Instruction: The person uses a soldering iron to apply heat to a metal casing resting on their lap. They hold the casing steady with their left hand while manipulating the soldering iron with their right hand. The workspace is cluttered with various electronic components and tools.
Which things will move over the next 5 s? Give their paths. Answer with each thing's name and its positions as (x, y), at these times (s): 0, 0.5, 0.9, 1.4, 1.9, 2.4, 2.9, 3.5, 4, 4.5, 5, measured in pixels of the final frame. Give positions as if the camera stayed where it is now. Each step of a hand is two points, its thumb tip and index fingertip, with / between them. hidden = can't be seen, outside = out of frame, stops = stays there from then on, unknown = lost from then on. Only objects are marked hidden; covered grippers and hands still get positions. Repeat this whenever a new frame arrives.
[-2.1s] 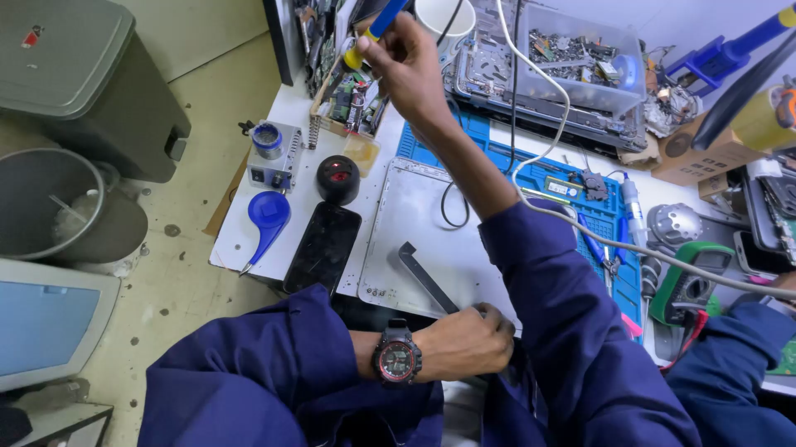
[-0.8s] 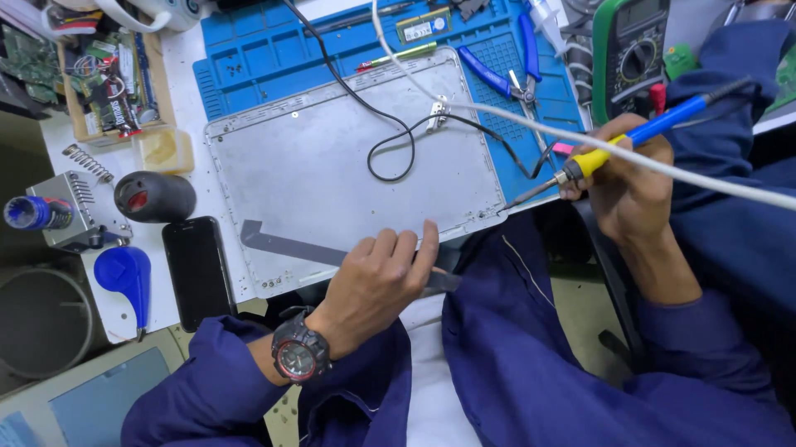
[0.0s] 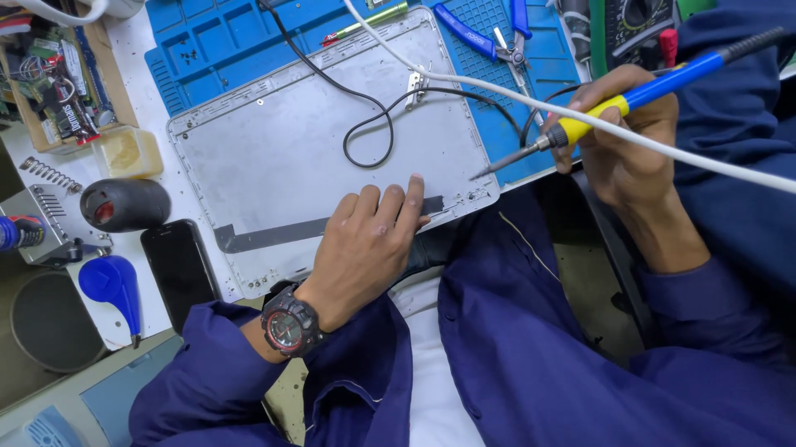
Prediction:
blue and yellow soldering iron: (617, 106) (604, 114) (612, 90) (598, 98) (602, 114) (609, 134) (604, 152) (603, 158) (607, 163) (604, 166) (600, 167)
black L-shaped plastic strip: (327, 226) (312, 223) (327, 226) (353, 212) (354, 209) (361, 220) stops
left hand: (427, 213)/(416, 178) (412, 209)/(401, 177) (402, 209)/(418, 184) (430, 194)/(438, 190) (423, 179)/(428, 195) (426, 181)/(433, 201) (425, 182)/(432, 202) (428, 182)/(429, 215) (427, 179)/(433, 203) stops
right hand: (605, 116)/(577, 110) (605, 110)/(566, 129) (575, 106)/(582, 99) (564, 109)/(571, 111) (565, 133)/(564, 124) (568, 150)/(570, 138) (561, 159)/(572, 151) (560, 164)/(567, 155) (563, 168)/(568, 157) (560, 172)/(566, 160) (558, 174)/(563, 162)

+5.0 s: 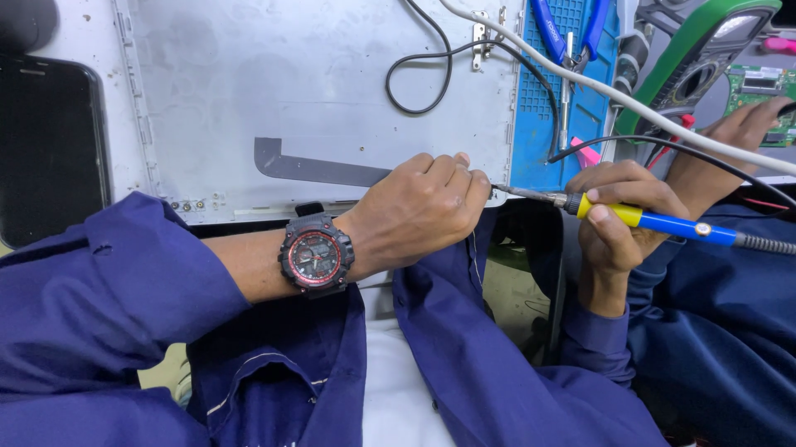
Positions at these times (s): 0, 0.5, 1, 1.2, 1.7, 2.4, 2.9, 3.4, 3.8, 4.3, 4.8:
blue and yellow soldering iron: (636, 217) (634, 219) (632, 220) (635, 220) (632, 223) (638, 224) (635, 224) (634, 222) (634, 218) (656, 184) (632, 183)
black L-shaped plastic strip: (367, 176) (367, 175) (368, 172) (370, 174) (368, 173) (366, 173) (366, 172) (366, 169) (366, 168) (368, 152) (373, 146)
left hand: (472, 165)/(461, 193) (471, 162)/(462, 186) (469, 162)/(462, 186) (469, 163)/(463, 188) (469, 163)/(464, 183) (469, 163)/(463, 185) (470, 164)/(462, 187) (468, 160)/(459, 188) (468, 163)/(459, 188) (459, 180)/(455, 196) (454, 199)/(459, 175)
right hand: (595, 209)/(598, 198) (592, 209)/(594, 200) (589, 210)/(593, 199) (591, 212)/(593, 200) (588, 217)/(592, 205) (596, 215)/(596, 203) (594, 216)/(595, 203) (592, 215)/(595, 201) (592, 213)/(595, 199) (647, 181)/(616, 172) (579, 171)/(590, 175)

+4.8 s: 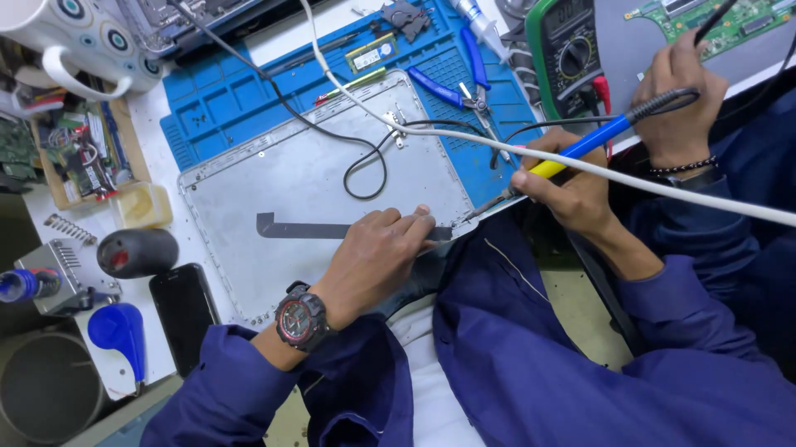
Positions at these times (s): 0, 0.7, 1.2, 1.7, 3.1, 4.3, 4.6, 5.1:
blue and yellow soldering iron: (562, 159) (545, 172) (548, 168) (546, 170) (545, 173) (549, 172) stops
left hand: (429, 239)/(426, 220) (431, 235)/(428, 216) (428, 233)/(426, 217) (426, 233)/(427, 216) (420, 227)/(426, 221) stops

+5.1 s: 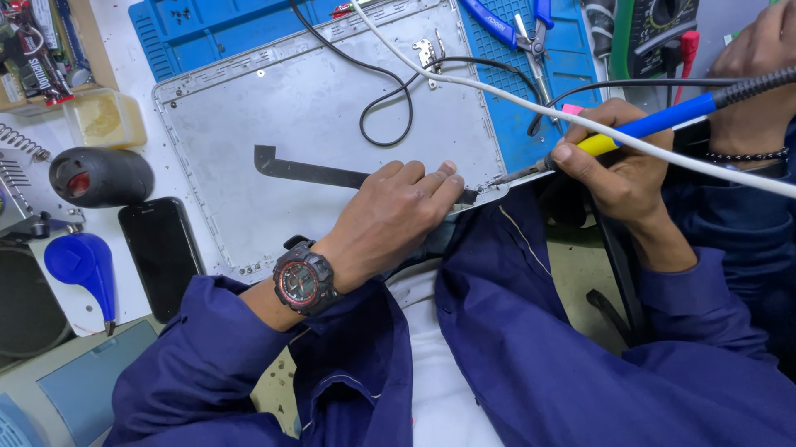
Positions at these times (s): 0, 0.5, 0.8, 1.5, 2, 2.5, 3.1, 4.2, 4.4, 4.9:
blue and yellow soldering iron: (609, 139) (614, 139) (611, 143) (645, 185) (640, 215) (632, 218) stops
left hand: (443, 184)/(448, 181) (441, 184)/(448, 180) (439, 184)/(447, 180) (428, 182)/(449, 184) (423, 183)/(441, 197) (428, 184)/(441, 197) stops
right hand: (555, 142)/(569, 141) (556, 142)/(572, 141) (554, 143)/(570, 145) (593, 155)/(614, 168) (595, 187)/(628, 206) (609, 205)/(612, 206) (600, 210)/(607, 207) stops

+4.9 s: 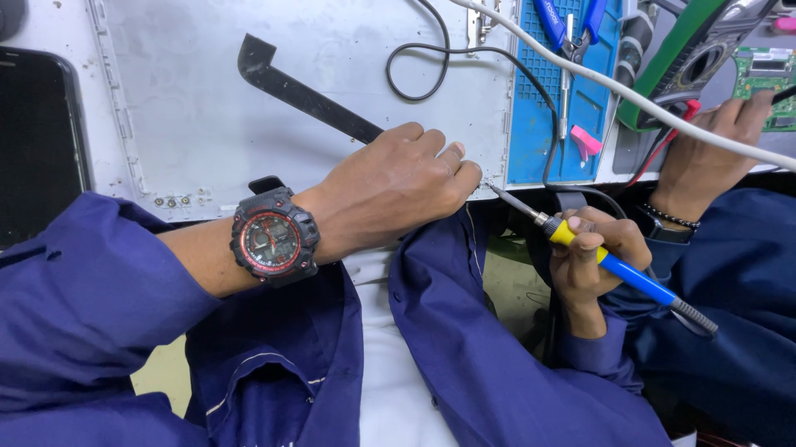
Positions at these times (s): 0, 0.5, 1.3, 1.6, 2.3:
left hand: (438, 164)/(438, 183) (441, 165)/(441, 182) (438, 163)/(437, 183) (434, 161)/(435, 184) (442, 186)/(454, 167)

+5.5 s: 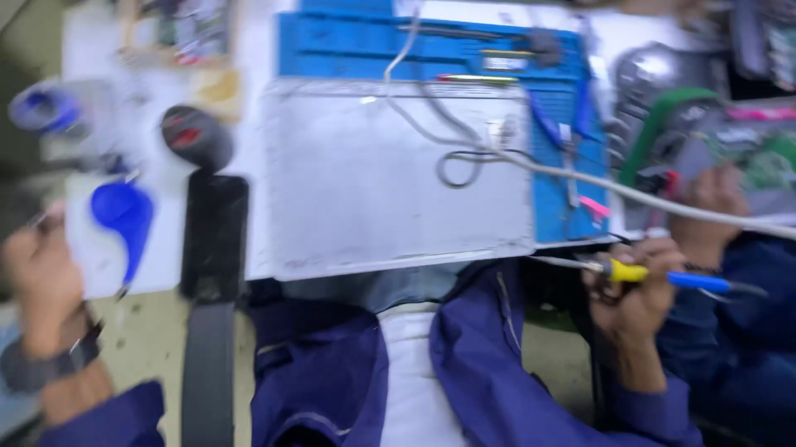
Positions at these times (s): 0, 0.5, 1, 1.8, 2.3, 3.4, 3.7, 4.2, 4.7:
blue and yellow soldering iron: (653, 276) (617, 284) (596, 260) (604, 269) (587, 299) (578, 297) stops
black L-shaped plastic strip: hidden hidden hidden (335, 265) (367, 253) (350, 245) stops
right hand: (670, 260)/(635, 264) (624, 264)/(580, 269) (566, 259)/(579, 243) (571, 259)/(585, 251) (558, 279)/(570, 281) (549, 275)/(563, 287) stops

